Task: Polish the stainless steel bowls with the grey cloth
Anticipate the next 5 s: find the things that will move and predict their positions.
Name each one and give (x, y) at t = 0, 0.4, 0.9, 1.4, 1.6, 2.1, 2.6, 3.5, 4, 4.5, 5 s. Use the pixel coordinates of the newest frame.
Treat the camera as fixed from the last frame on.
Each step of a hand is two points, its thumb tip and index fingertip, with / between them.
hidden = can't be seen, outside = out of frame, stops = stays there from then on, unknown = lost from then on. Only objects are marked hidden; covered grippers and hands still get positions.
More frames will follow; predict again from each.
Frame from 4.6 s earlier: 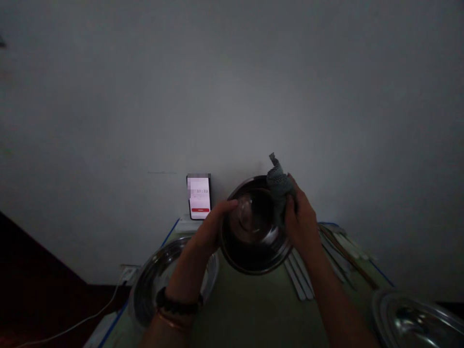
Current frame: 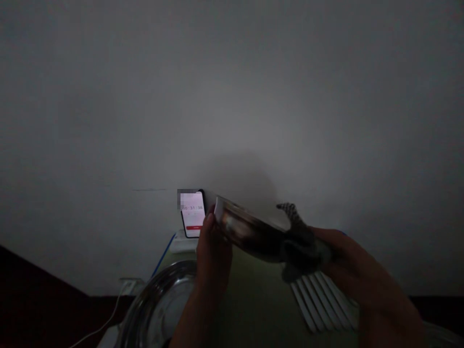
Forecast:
small stainless steel bowl: (255, 233) (254, 222) (257, 248) (244, 256) (244, 258) (240, 260) (241, 271) (240, 278) (257, 259) (245, 271) (252, 285)
grey cloth: (302, 248) (310, 212) (280, 206) (290, 210) (298, 221) (254, 234) (266, 259) (272, 266) (319, 257) (311, 271) (296, 279)
left hand: (216, 215)/(228, 209) (218, 220)/(217, 227) (239, 225)/(235, 251) (232, 225)/(231, 248) (237, 229)/(233, 254) (228, 221)/(227, 247) (237, 237)/(226, 269) (240, 247)/(230, 273) (218, 220)/(222, 239) (208, 224)/(210, 240) (237, 243)/(233, 267)
right hand: (306, 257)/(292, 238) (311, 203)/(296, 202) (284, 206)/(290, 195) (315, 199)/(301, 197) (326, 200)/(317, 203) (264, 230)/(247, 218) (255, 233)/(256, 246) (253, 238)/(266, 258) (288, 216)/(291, 232) (280, 235)/(281, 252) (270, 237)/(281, 260)

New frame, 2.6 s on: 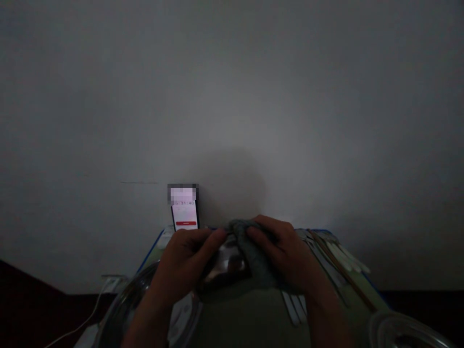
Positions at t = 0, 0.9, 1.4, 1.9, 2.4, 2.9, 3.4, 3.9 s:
small stainless steel bowl: (231, 266) (229, 273) (247, 255) (234, 266) (241, 280) (230, 290) (236, 284) (231, 264)
grey cloth: (256, 254) (261, 262) (307, 252) (299, 265) (285, 273) (271, 300) (290, 281) (307, 267)
left hand: (228, 232)/(215, 264) (230, 243)/(219, 268) (209, 215)/(212, 235) (198, 219)/(200, 235) (227, 238)/(223, 262) (231, 252)/(224, 281) (214, 248)/(210, 271) (187, 225)/(191, 247)
right hand: (246, 228)/(247, 242) (244, 234)/(256, 253) (280, 212)/(281, 229) (271, 230)/(271, 248) (261, 233)/(271, 256) (242, 252)/(245, 265) (264, 236)/(268, 255) (280, 219)/(272, 234)

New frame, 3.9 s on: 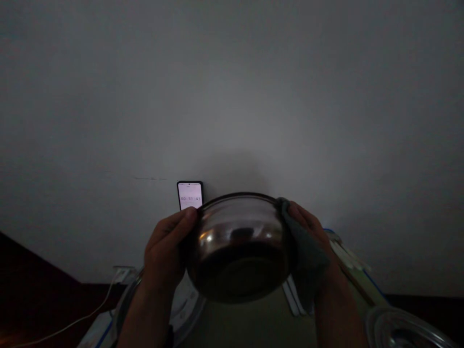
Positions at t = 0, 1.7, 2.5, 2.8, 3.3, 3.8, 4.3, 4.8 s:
small stainless steel bowl: (239, 246) (246, 265) (254, 253) (247, 268) (259, 246) (249, 272) (261, 257) (242, 262)
grey cloth: (307, 251) (301, 252) (310, 247) (276, 259) (311, 237) (277, 262) (313, 249) (278, 259)
left hand: (202, 212)/(204, 231) (210, 234)/(211, 239) (215, 216)/(220, 224) (245, 233)/(238, 250) (228, 215)/(225, 225) (249, 237)/(240, 258) (228, 219)/(231, 236) (235, 226)/(230, 247)
right hand: (283, 209)/(276, 224) (274, 211)/(275, 231) (284, 208)/(278, 216) (256, 228)/(258, 242) (291, 205)/(282, 202) (255, 231)/(256, 244) (283, 215)/(279, 223) (261, 229)/(258, 235)

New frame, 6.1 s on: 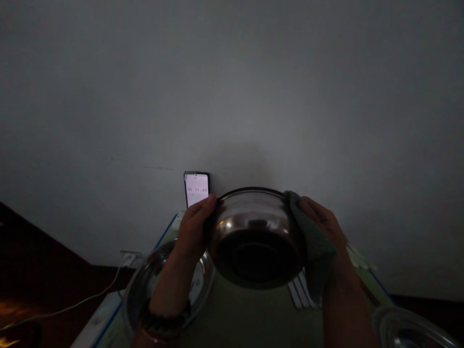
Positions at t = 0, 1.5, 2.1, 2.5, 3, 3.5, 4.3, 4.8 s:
small stainless steel bowl: (257, 238) (247, 262) (255, 254) (249, 254) (250, 262) (250, 243) (256, 256) (253, 237)
grey cloth: (313, 243) (279, 268) (303, 262) (293, 260) (288, 265) (311, 256) (311, 255) (315, 247)
left hand: (219, 197)/(219, 212) (252, 223)/(243, 240) (240, 213)/(234, 233) (242, 220)/(230, 242) (257, 233)/(248, 254) (221, 203)/(216, 221) (235, 216)/(228, 235) (221, 198)/(219, 212)
right hand: (294, 202)/(293, 220) (257, 230)/(260, 240) (278, 223)/(281, 239) (268, 226)/(271, 238) (264, 232)/(268, 243) (288, 212)/(289, 227) (281, 214)/(285, 231) (292, 205)/(289, 218)

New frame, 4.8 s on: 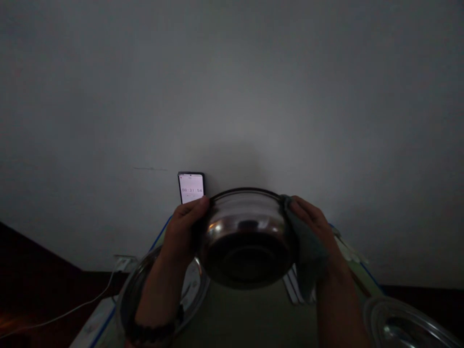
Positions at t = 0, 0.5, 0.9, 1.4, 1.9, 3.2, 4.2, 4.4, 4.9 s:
small stainless steel bowl: (246, 238) (248, 251) (252, 237) (251, 242) (245, 221) (228, 236) (239, 229) (248, 221) (242, 227)
grey cloth: (307, 246) (291, 240) (306, 240) (300, 242) hidden (240, 206) (253, 207) (270, 201) (263, 196)
left hand: (213, 199)/(212, 214) (229, 217)/(224, 234) (221, 200)/(221, 216) (227, 209)/(224, 224) (212, 193)/(217, 209) (230, 197)/(234, 222) (233, 199)/(230, 229) (231, 199)/(227, 230) (226, 198)/(224, 228)
right hand: (284, 204)/(282, 218) (270, 208)/(272, 221) (284, 199)/(283, 211) (279, 203)/(280, 216) unknown

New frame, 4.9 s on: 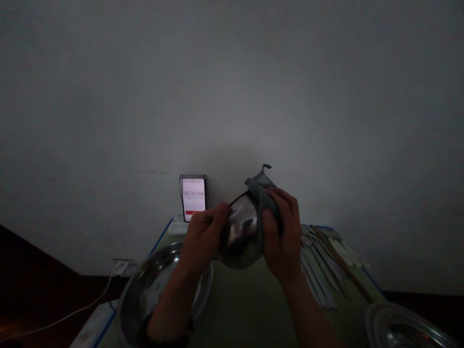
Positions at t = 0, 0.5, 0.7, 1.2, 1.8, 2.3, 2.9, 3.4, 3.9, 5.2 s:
small stainless steel bowl: (244, 230) (239, 209) (240, 208) (241, 227) (242, 229) (235, 232) (239, 227) (228, 236) (243, 218) (245, 259)
grey cloth: (264, 200) (273, 200) (273, 204) (264, 203) (267, 202) (256, 201) (276, 204) (237, 202) (279, 201) (254, 218)
left hand: (228, 202)/(226, 231) (200, 193)/(213, 220) (206, 191)/(212, 228) (224, 203)/(221, 231) (228, 203)/(224, 233) (218, 199)/(219, 225) (213, 208)/(214, 217) (217, 204)/(224, 223) (213, 211)/(220, 227) (243, 217)/(246, 220)
right hand: (268, 213)/(265, 193) (277, 209)/(283, 184) (280, 202)/(279, 187) (267, 210)/(265, 197) (268, 211)/(268, 195) (259, 218)/(258, 196) (281, 200)/(270, 195) (237, 229)/(237, 200) (288, 203)/(280, 187) (254, 216)/(252, 203)

